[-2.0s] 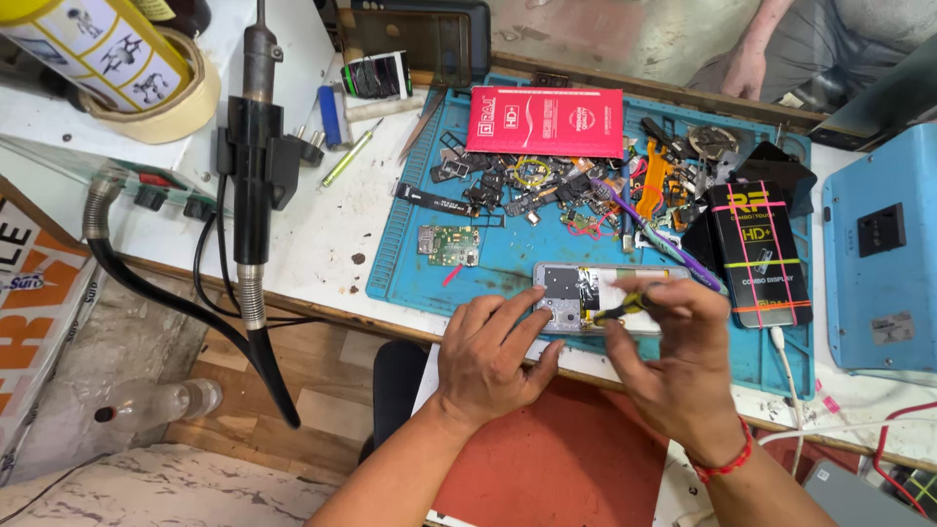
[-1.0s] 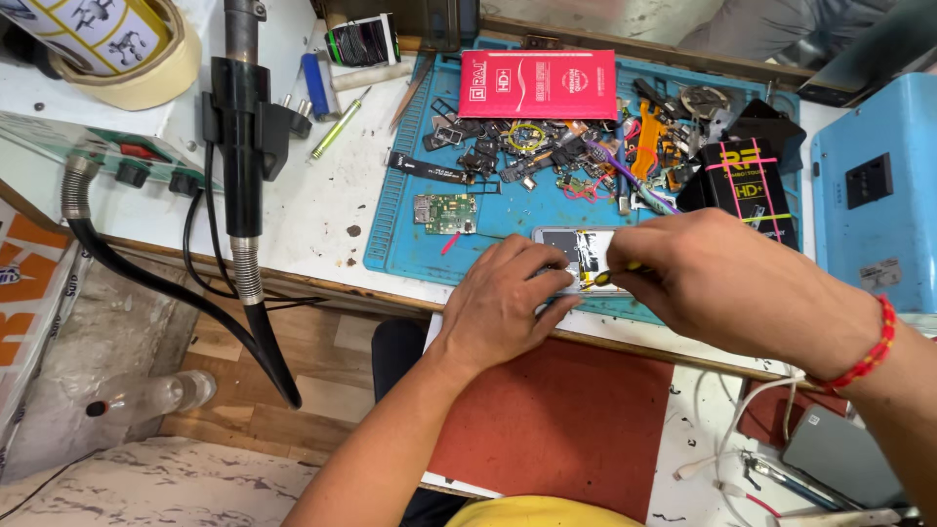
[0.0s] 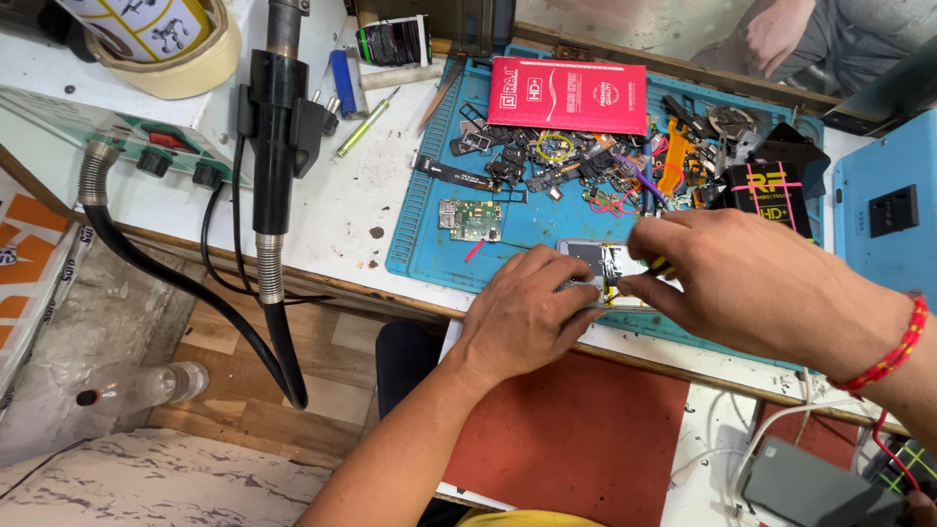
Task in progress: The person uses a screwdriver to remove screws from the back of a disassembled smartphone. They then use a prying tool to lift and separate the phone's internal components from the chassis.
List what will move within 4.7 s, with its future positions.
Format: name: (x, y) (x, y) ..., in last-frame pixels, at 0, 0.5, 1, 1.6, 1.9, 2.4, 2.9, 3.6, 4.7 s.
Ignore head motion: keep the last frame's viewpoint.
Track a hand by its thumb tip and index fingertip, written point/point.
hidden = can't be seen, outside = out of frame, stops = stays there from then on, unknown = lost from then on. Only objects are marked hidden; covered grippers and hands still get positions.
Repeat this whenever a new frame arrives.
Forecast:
yellow and black screwdriver: (649, 271) (647, 280) (687, 279) (691, 264) (671, 284) (652, 292) (636, 290) (616, 288) hidden
left hand: (597, 317)/(589, 300) (598, 314)/(591, 299) (594, 303)/(595, 304) (535, 226)/(550, 210) (570, 308)/(564, 281) (571, 313)/(563, 286) (580, 319)/(580, 276) (597, 304)/(605, 295) (598, 292)/(595, 284)
right hand: (629, 291)/(645, 260) (645, 305)/(645, 264) (683, 298)/(685, 259) (695, 282)/(699, 258) (657, 298)/(675, 283) (631, 307)/(650, 289) (627, 309)/(605, 303) (583, 303)/(572, 241) (587, 294)/(573, 221)

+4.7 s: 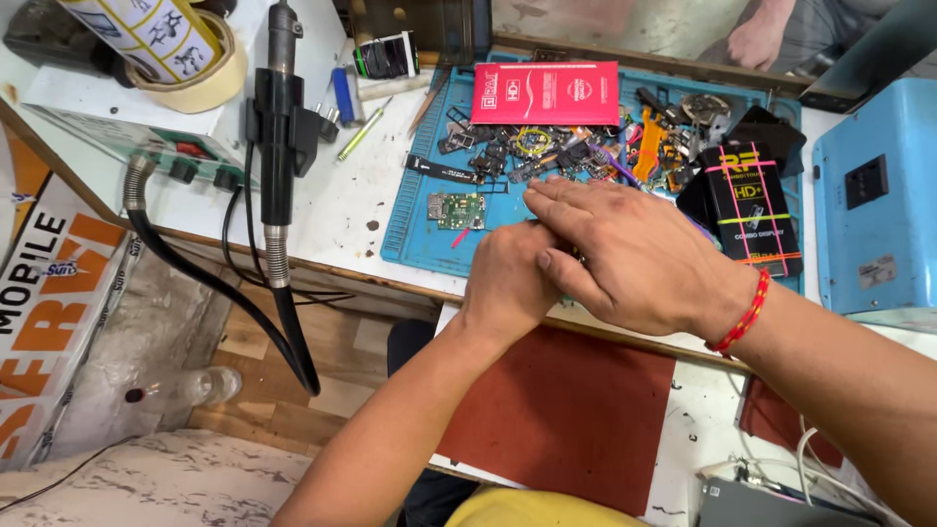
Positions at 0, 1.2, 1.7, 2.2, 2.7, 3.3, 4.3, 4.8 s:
yellow and black screwdriver: hidden (599, 239) (656, 249) (701, 273) (674, 257) (585, 248) (572, 259) (559, 252)
left hand: (573, 269)/(570, 262) (547, 281)/(548, 272) (543, 279)/(551, 278) (522, 215)/(526, 209) (530, 268)/(527, 251) (537, 297)/(528, 274) (536, 297)/(527, 274) (537, 286)/(555, 234)
right hand: (551, 264)/(539, 200) (602, 257)/(593, 235) (649, 263)/(659, 245) (694, 282)/(711, 269) (671, 258)/(707, 216) (572, 262)/(617, 231) (543, 276)/(589, 250) (553, 279)/(568, 233)

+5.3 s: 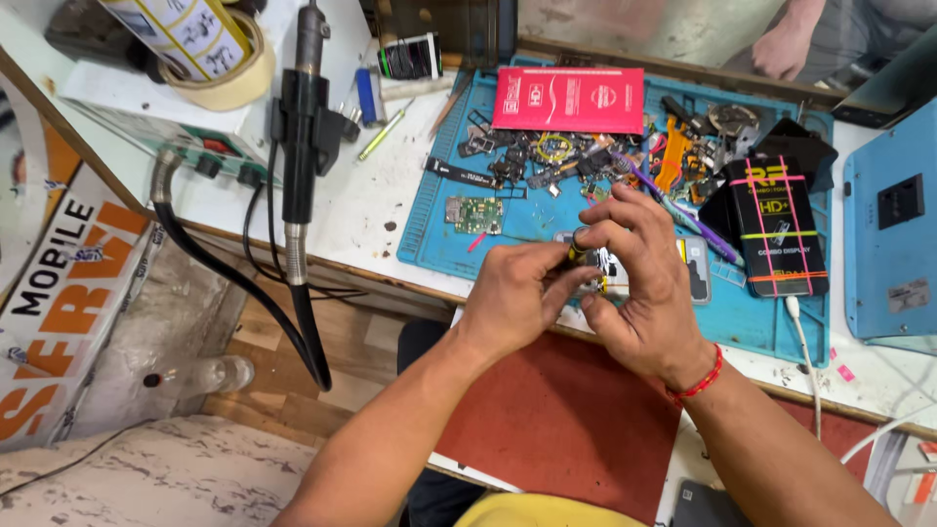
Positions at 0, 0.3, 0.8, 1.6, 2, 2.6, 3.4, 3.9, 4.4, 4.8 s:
yellow and black screwdriver: (578, 252) (574, 251) (595, 249) (582, 265) (582, 252) (610, 257) (654, 275) (704, 284) (700, 281) (693, 284)
left hand: (589, 278)/(571, 267) (578, 283)/(577, 263) (587, 287)/(601, 248) (592, 277)/(576, 258) (578, 279)/(576, 245) (562, 305)/(556, 281) (548, 294)/(550, 291) (554, 282)/(545, 281) (525, 250)/(518, 246) (513, 253)/(519, 246)
right hand: (580, 296)/(584, 238) (578, 295)/(586, 237) (608, 295)/(612, 235) (611, 315)/(597, 256) (600, 296)/(592, 240) (605, 277)/(623, 253) (654, 285)/(659, 267) (703, 290)/(716, 274) (698, 287)/(715, 275) (692, 290)/(708, 281)

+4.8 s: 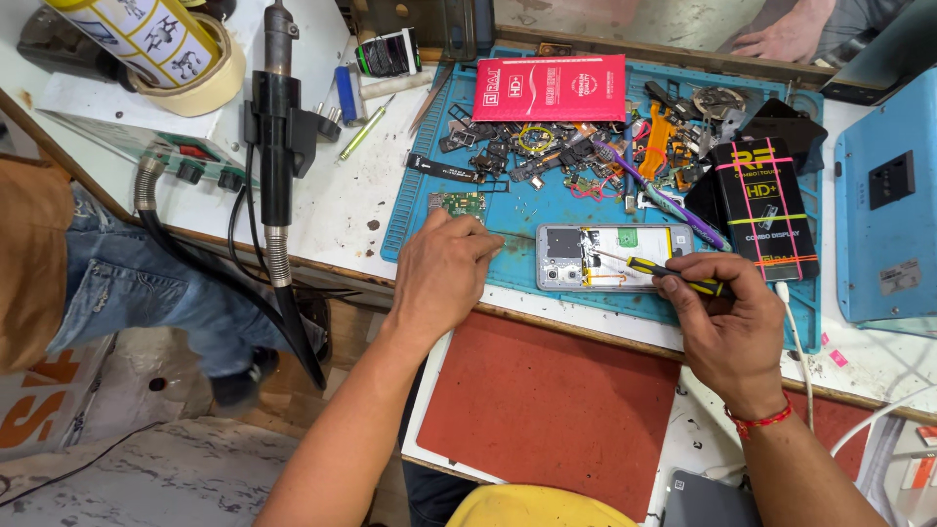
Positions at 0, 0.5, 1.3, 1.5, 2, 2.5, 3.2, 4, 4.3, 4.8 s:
small green circuit board: (457, 205) (457, 205) (459, 201) (434, 203) stops
left hand: (491, 252)/(497, 244) (520, 225)/(531, 203) (503, 249)/(525, 224) (493, 269)/(510, 251) (529, 294)/(513, 215) (555, 290)/(537, 188) (541, 302)/(522, 227) (544, 318)/(533, 233) (550, 320)/(541, 222) (547, 356)/(538, 229)

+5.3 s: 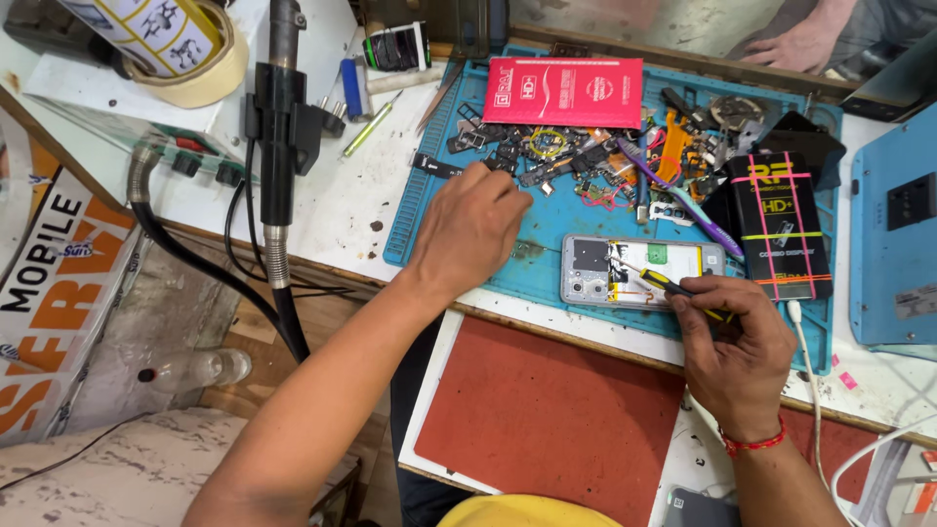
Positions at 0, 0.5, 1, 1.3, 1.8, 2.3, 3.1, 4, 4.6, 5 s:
yellow and black screwdriver: (679, 290) (675, 291) (677, 291) (679, 289) (685, 286) (682, 285) (722, 278) (635, 254) (596, 253) (595, 234)
left hand: (520, 216)/(522, 207) (533, 205)/(543, 195) (528, 203)/(530, 203) (528, 210)/(524, 207) (502, 243)/(502, 241) (499, 237)/(501, 235) (577, 317)/(581, 218) (564, 309)/(558, 292) (558, 310)/(553, 292) (555, 312)/(549, 291)
right hand: (680, 299)/(698, 298) (676, 302)/(693, 299) (675, 298)/(691, 299) (679, 298)/(695, 299) (684, 292)/(704, 292) (680, 291)/(700, 291) (724, 277)/(798, 264) (623, 260)/(677, 243) (564, 266)/(592, 223) (577, 253)/(610, 208)

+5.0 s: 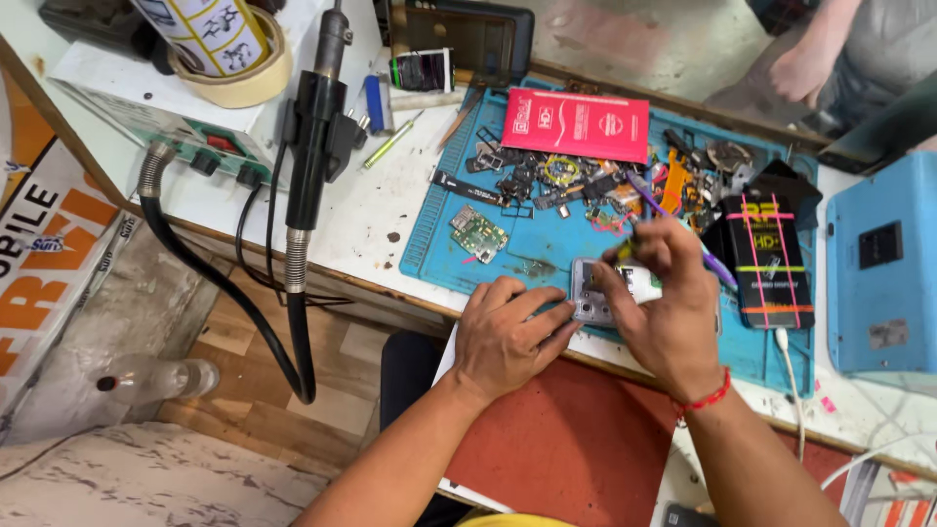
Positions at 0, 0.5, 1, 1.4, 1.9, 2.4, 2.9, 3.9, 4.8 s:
yellow and black screwdriver: (624, 252) (629, 258) (640, 252) (611, 261) (621, 249) (622, 250) (632, 252) (777, 374) (807, 321)
left hand: (575, 325)/(572, 304) (578, 326)/(571, 306) (576, 322)/(574, 305) (582, 318)/(580, 298) (588, 316)/(587, 299) (589, 315)/(587, 298) (588, 296)/(586, 279) (539, 248)/(545, 242) (577, 314)/(608, 242)
right hand: (602, 269)/(644, 228) (614, 277)/(656, 236) (626, 268)/(642, 216) (608, 266)/(611, 258) (609, 268)/(620, 237) (610, 266)/(606, 228) (630, 273)/(628, 241) (776, 385)/(812, 382) (796, 318)/(871, 327)

